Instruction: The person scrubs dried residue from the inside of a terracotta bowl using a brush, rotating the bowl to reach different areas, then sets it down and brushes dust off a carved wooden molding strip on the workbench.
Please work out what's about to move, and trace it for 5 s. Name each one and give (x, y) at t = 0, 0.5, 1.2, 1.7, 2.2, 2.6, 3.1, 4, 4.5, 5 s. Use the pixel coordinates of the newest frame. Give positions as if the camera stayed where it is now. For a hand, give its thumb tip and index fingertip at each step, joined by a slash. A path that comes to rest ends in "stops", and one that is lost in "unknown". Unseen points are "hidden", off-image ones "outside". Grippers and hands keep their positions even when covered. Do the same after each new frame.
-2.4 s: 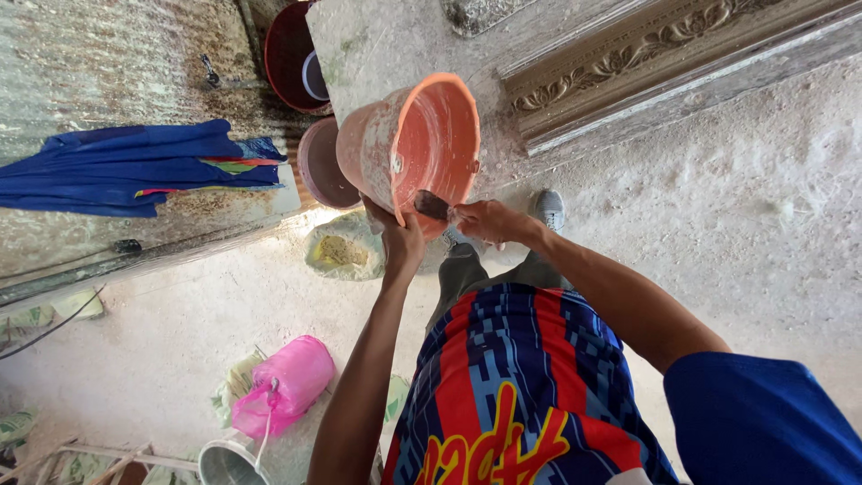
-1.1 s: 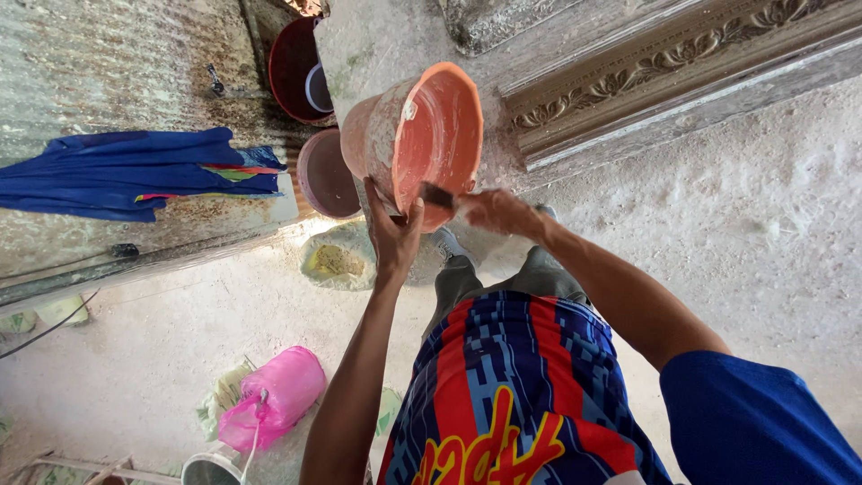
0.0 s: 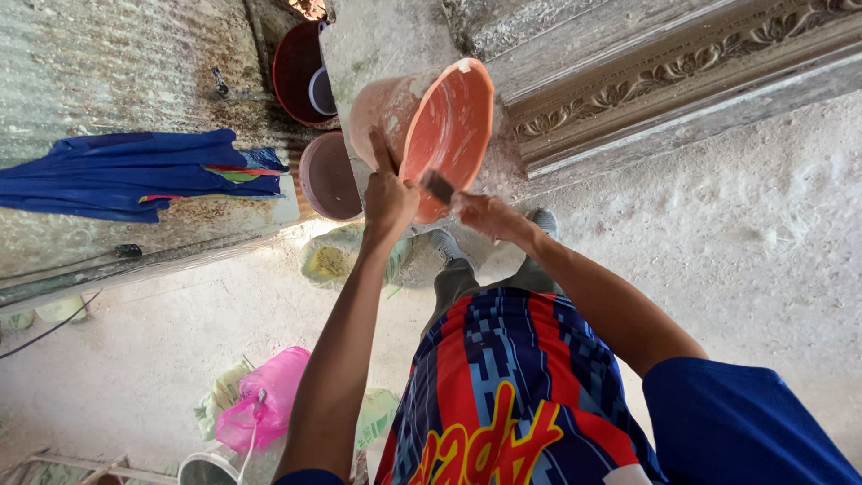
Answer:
terracotta-colored plastic bowl: (424, 136) (423, 130) (415, 145) (416, 140) (420, 132) (421, 131) (421, 134) (430, 117) (432, 125) (429, 135)
metal scraper with pale handle: (453, 197) (469, 157) (464, 160) (468, 130) (444, 199) (476, 104) (477, 122) (498, 112) (502, 114) (464, 187)
left hand: (405, 181)/(365, 133) (412, 202)/(366, 170) (394, 193)/(353, 151) (393, 181)/(356, 137) (399, 162)/(362, 119) (403, 155)/(365, 109) (404, 177)/(364, 126) (409, 155)/(378, 102) (407, 165)/(379, 114) (408, 189)/(378, 159)
right hand: (465, 212)/(460, 208) (490, 177)/(468, 156) (476, 178)/(467, 155) (484, 148)/(469, 126) (463, 203)/(452, 187) (499, 139)/(484, 108) (490, 145)/(477, 121) (513, 142)/(499, 117) (517, 152)/(513, 128) (472, 204)/(463, 199)

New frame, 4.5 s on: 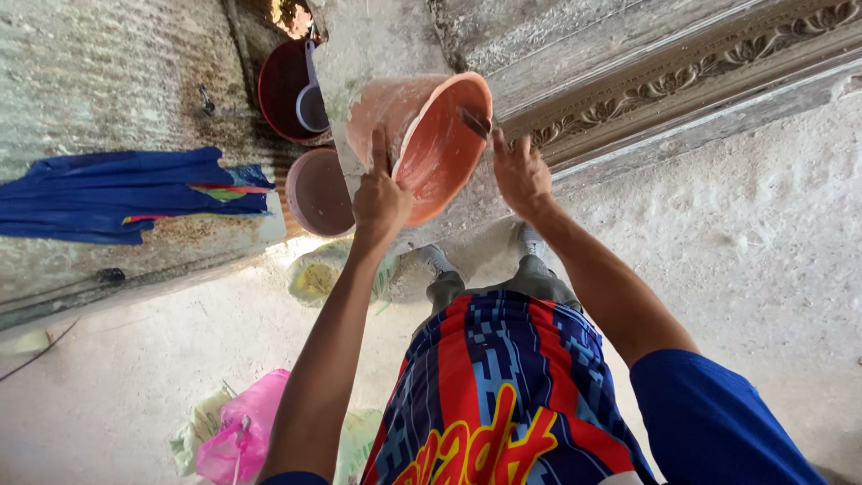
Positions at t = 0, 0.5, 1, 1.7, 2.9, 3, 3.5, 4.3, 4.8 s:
terracotta-colored plastic bowl: (422, 143) (417, 152) (414, 161) (405, 176) (384, 193) (383, 192) (389, 189) (421, 165) (323, 98)
metal scraper with pale handle: (486, 132) (452, 202) (447, 217) (435, 244) (476, 124) (475, 113) (436, 116) (352, 142) (493, 118)
left hand: (397, 182)/(369, 132) (397, 205)/(367, 176) (401, 224)/(358, 185) (401, 242)/(360, 223) (343, 235)/(350, 237) (344, 235)/(351, 237) (355, 230)/(353, 230) (367, 196)/(355, 184) (334, 171)/(278, 147)
right hand: (502, 168)/(497, 144) (461, 218)/(452, 213) (455, 230)/(450, 223) (459, 253)/(453, 236) (483, 150)/(487, 142) (484, 145)/(485, 134) (449, 142)/(451, 125) (381, 139)/(377, 132) (496, 143)/(504, 155)

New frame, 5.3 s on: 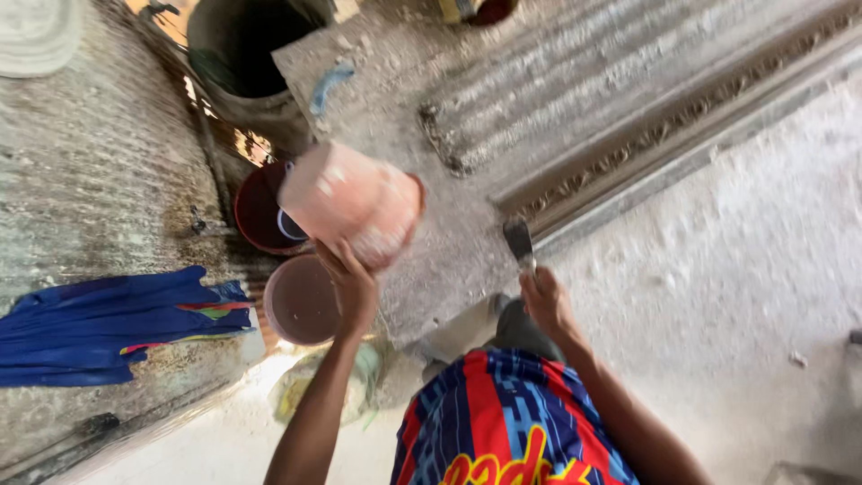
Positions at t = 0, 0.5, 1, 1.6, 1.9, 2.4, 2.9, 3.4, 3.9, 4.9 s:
terracotta-colored plastic bowl: (353, 205) (364, 233) (373, 296) (378, 293) (377, 296) (370, 256) (363, 250) (364, 250) (360, 230) (373, 239)
metal scraper with pale handle: (524, 256) (491, 135) (471, 150) stops
paintbrush with red-tipped wooden handle: (466, 5) (466, 5) (466, 5) outside outside outside outside outside outside (433, 258)
left hand: (358, 260)/(334, 236) (369, 287)/(366, 278) (396, 343)/(393, 331) (399, 340)/(400, 332) (402, 341)/(401, 333) (391, 301)/(386, 294) (387, 294)/(383, 289) (386, 295)/(387, 289) (377, 275)/(372, 271) (362, 289)/(318, 284)
right hand: (523, 272)/(523, 279) (512, 142)/(496, 131) (478, 94)/(475, 83) (441, 6)/(444, 15) (449, 6)/(455, 10) outside outside outside outside (454, 215)/(455, 212)

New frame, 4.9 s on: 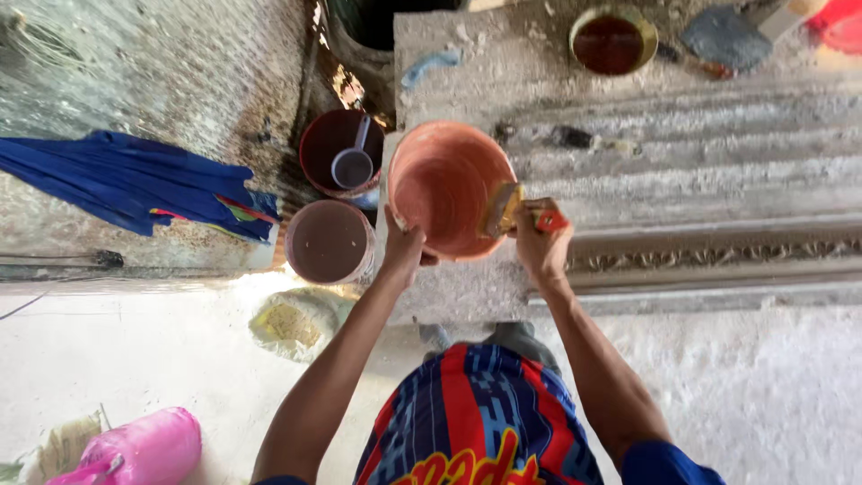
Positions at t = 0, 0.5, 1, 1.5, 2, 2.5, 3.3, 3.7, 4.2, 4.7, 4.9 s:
terracotta-colored plastic bowl: (451, 189) (457, 202) (463, 249) (449, 263) (452, 263) (455, 248) (455, 287) (463, 279) (478, 251) (454, 248) (454, 265)
paintbrush with red-tipped wooden handle: (517, 212) (498, 205) (432, 260) (439, 257) (436, 265) (443, 221) (468, 312) (480, 311) (482, 309) (453, 267) (467, 258)
left hand: (420, 226)/(384, 203) (424, 236)/(423, 227) (411, 260)/(394, 216) (400, 271)/(392, 238) (402, 248)/(416, 202) (398, 241)/(405, 211) (414, 337)/(395, 295) (423, 324)/(399, 284) (427, 278)/(407, 248) (410, 292)/(381, 261) (418, 312)/(396, 282)
right hand: (542, 196)/(543, 195) (531, 229)/(527, 220) (450, 273)/(426, 255) (435, 247)/(451, 229) (445, 280)/(424, 258) (436, 225)/(438, 223) (460, 293)/(460, 292) (479, 303)/(478, 296) (492, 295)/(490, 289) (467, 278)/(452, 266) (451, 263)/(447, 246)

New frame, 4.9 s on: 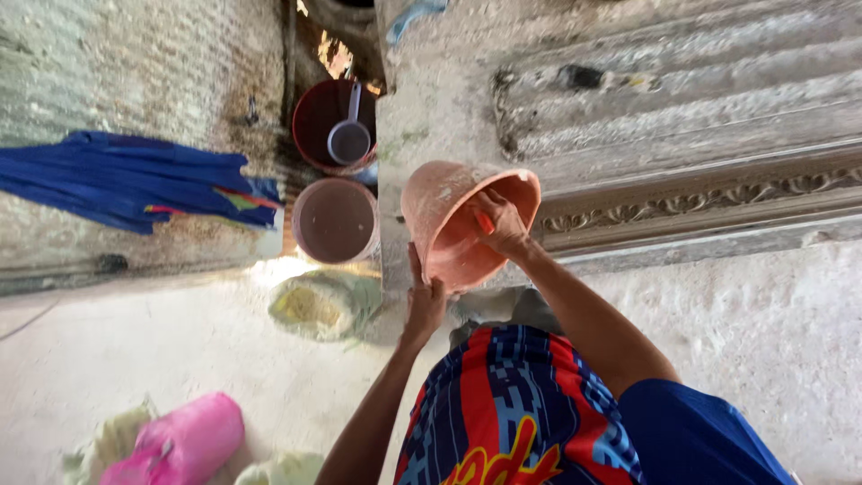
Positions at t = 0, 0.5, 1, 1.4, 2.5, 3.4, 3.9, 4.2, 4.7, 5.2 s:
terracotta-colored plastic bowl: (467, 222) (452, 239) (459, 222) (454, 214) (435, 243) (438, 200) (432, 225) (431, 230) (426, 239) (413, 217)
paintbrush with red-tipped wooden handle: (480, 213) (491, 238) (463, 244) (501, 209) (466, 271) (466, 233) (454, 226) (453, 218) (472, 226) (470, 205)
left hand: (434, 274)/(409, 246) (429, 297)/(401, 272) (405, 259)/(389, 229) (426, 262)/(405, 232) (424, 308)/(387, 283) (405, 248)/(372, 222) (425, 271)/(377, 251) (428, 288)/(382, 268) (428, 304)/(384, 290) (393, 264)/(353, 248)
right hand: (464, 220)/(458, 203) (471, 243)/(468, 236) (473, 238)/(471, 235) (495, 215)/(487, 202) (470, 259)/(469, 257) (470, 224)/(470, 223) (464, 227)/(459, 224) (434, 229)/(433, 220) (462, 233)/(453, 223) (470, 211)/(470, 212)

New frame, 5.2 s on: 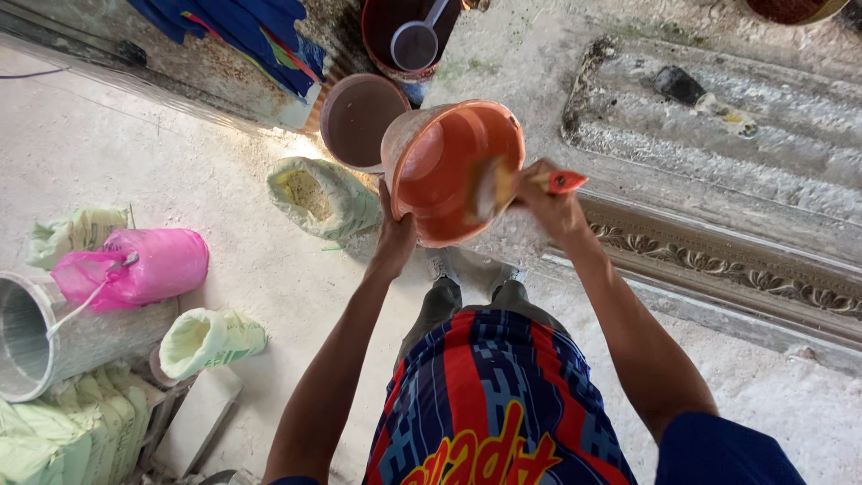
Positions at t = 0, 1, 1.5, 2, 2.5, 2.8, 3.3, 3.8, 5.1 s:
terracotta-colored plastic bowl: (451, 171) (457, 191) (451, 201) (449, 199) (459, 165) (466, 155) (461, 175) (453, 195) (454, 170)
paintbrush with red-tipped wooden handle: (512, 186) (475, 224) (470, 228) (481, 241) (489, 217) (515, 189) (491, 191) (474, 196) (506, 192)
left hand: (412, 207)/(380, 173) (428, 230)/(389, 197) (427, 250)/(392, 224) (422, 243)/(389, 219) (411, 187)/(387, 166) (419, 181)/(394, 159) (436, 213)/(426, 202) (428, 242)/(394, 212) (419, 219)/(411, 208)
right hand: (509, 192)/(509, 193) (487, 231)/(476, 220) (463, 218)/(463, 218) (485, 232)/(486, 228) (484, 213)/(487, 213) (517, 190)/(516, 190) (482, 203)/(474, 199) (448, 205)/(447, 199) (499, 209)/(491, 186)

